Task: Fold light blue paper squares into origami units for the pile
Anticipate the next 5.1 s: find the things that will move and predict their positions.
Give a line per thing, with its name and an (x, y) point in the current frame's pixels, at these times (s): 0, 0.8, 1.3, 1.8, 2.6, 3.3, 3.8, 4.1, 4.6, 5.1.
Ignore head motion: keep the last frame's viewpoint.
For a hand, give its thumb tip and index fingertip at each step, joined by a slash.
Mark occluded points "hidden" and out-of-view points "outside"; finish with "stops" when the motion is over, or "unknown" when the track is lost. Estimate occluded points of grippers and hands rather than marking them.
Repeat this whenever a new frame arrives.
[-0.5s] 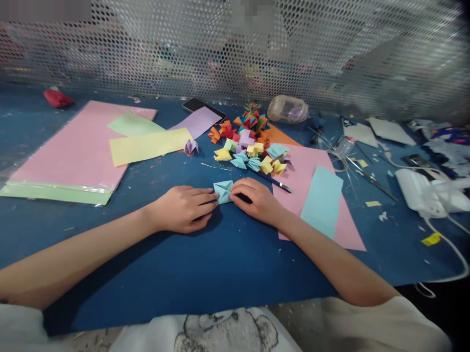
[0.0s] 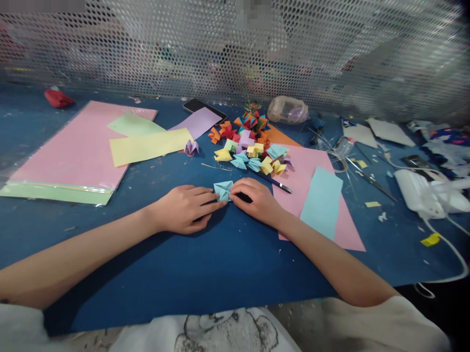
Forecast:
left hand: (210, 214)/(226, 205) (211, 215)/(226, 204) (211, 215)/(226, 202) (212, 215)/(228, 202) (211, 214)/(227, 203) (210, 215)/(227, 201) (210, 214)/(226, 200) (214, 207)/(224, 191) (221, 197)/(222, 192) (224, 199)/(223, 193)
right hand: (231, 196)/(230, 197) (231, 200)/(229, 195) (234, 202)/(231, 194) (239, 201)/(237, 202) (237, 197)/(238, 194) (236, 200)/(228, 191) (239, 203)/(225, 202) (239, 194)/(234, 193) (236, 195)/(238, 193) (233, 195)/(234, 190)

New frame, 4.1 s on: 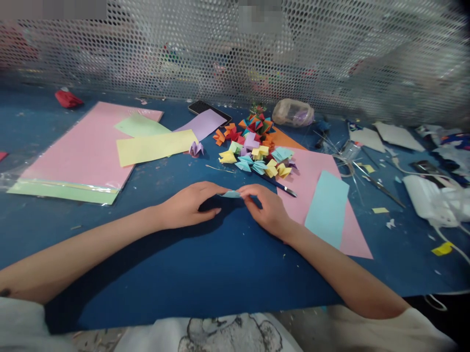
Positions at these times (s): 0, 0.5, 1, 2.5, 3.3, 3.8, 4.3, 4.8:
light blue folded origami paper: (231, 195) (227, 198) (225, 202) (226, 198) (225, 203) stops
left hand: (218, 210)/(229, 193) (226, 200)/(227, 195) (229, 202)/(228, 195) (228, 196)/(226, 191) (228, 202)/(227, 197) stops
right hand: (244, 198)/(238, 197) (241, 199)/(243, 196) (238, 198)/(239, 193) (247, 192)/(243, 175) (240, 207)/(252, 203) (243, 213)/(235, 207) (240, 213)/(235, 213) (248, 207)/(245, 210)

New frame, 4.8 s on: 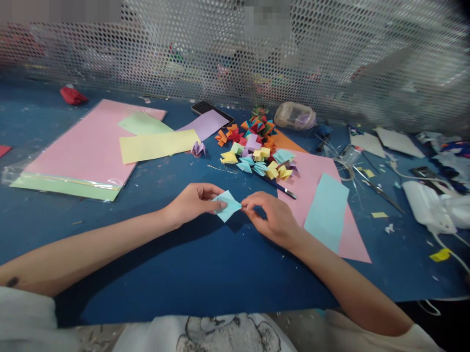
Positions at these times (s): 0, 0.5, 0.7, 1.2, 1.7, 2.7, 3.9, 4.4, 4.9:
left hand: (229, 205)/(229, 199) (230, 199)/(228, 192) (232, 201)/(228, 197) (231, 204)/(227, 201) (232, 207)/(228, 205) (231, 201)/(232, 191) (231, 203)/(229, 204) (232, 208)/(229, 208) (231, 203)/(232, 198)
right hand: (249, 208)/(246, 210) (241, 213)/(241, 217) (235, 220)/(232, 221) (241, 210)/(240, 200) (240, 210)/(237, 202) (247, 210)/(245, 207) (239, 210)/(239, 197) (243, 209)/(237, 206) (244, 206)/(245, 204)

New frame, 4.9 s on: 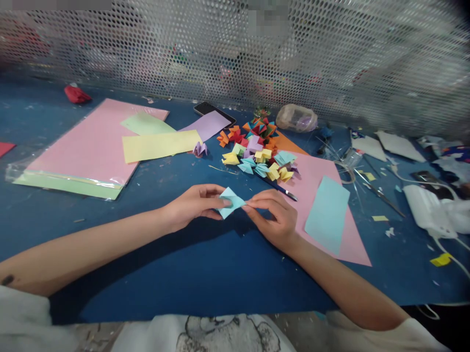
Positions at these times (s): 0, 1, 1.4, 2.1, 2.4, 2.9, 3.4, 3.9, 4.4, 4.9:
light blue folded origami paper: (231, 202) (226, 210) (225, 215) (224, 218) (224, 217) (226, 219) (224, 218) (224, 215) (226, 216) (235, 199)
left hand: (232, 204)/(233, 199) (232, 209)/(232, 200) (234, 214)/(234, 206) (235, 219)/(233, 211) (236, 216)/(232, 208) (238, 218)/(232, 210) (238, 218)/(229, 210) (235, 216)/(227, 208) (236, 211)/(232, 207) (228, 210)/(231, 187)
right hand: (245, 207)/(247, 205) (240, 212)/(236, 204) (240, 215)/(238, 212) (238, 217)/(232, 213) (239, 219)/(233, 211) (238, 222)/(234, 211) (236, 219)/(235, 212) (240, 212)/(236, 207) (242, 211)/(239, 210) (251, 195)/(248, 195)

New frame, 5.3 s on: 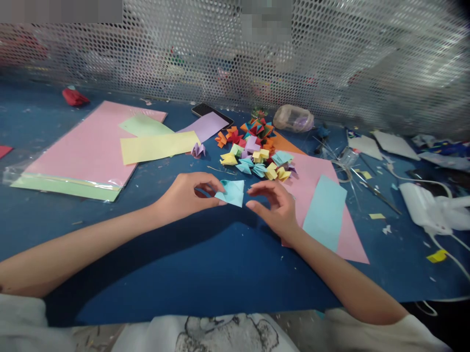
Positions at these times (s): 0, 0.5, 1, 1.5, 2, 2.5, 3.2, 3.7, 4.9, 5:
light blue folded origami paper: (231, 193) (231, 194) (232, 196) (233, 195) (233, 196) (233, 198) (234, 198) (235, 192) (224, 205) (224, 205)
left hand: (226, 202)/(223, 195) (227, 207)/(225, 199) (221, 205)/(227, 201) (231, 210)/(220, 195) (230, 208)/(217, 194) (228, 210)/(221, 200) (224, 207)/(225, 200) (220, 207)/(222, 193) (209, 204)/(229, 196) (209, 203)/(229, 194)
right hand: (245, 204)/(251, 188) (241, 207)/(241, 197) (239, 210)/(239, 201) (243, 209)/(243, 202) (237, 212)/(234, 201) (236, 212)/(234, 201) (234, 214)/(237, 194) (242, 204)/(247, 185) (230, 218)/(228, 202) (229, 218)/(228, 200)

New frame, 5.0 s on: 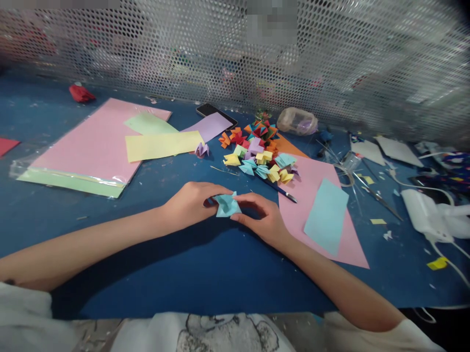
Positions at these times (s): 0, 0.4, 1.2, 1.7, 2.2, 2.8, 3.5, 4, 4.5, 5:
left hand: (213, 203)/(233, 195) (215, 205)/(233, 198) (219, 210)/(235, 197) (223, 207)/(239, 188) (225, 204)/(238, 185) (219, 205)/(237, 186) (222, 205)/(239, 185) (216, 204)/(240, 188) (228, 216)/(238, 182) (231, 211)/(236, 195)
right hand: (232, 218)/(232, 200) (232, 216)/(236, 201) (235, 215)/(234, 208) (237, 212)/(236, 204) (242, 211)/(236, 207) (238, 211)/(224, 206) (237, 210)/(226, 202) (236, 211)/(228, 201) (238, 209)/(243, 198) (239, 210)/(241, 196)

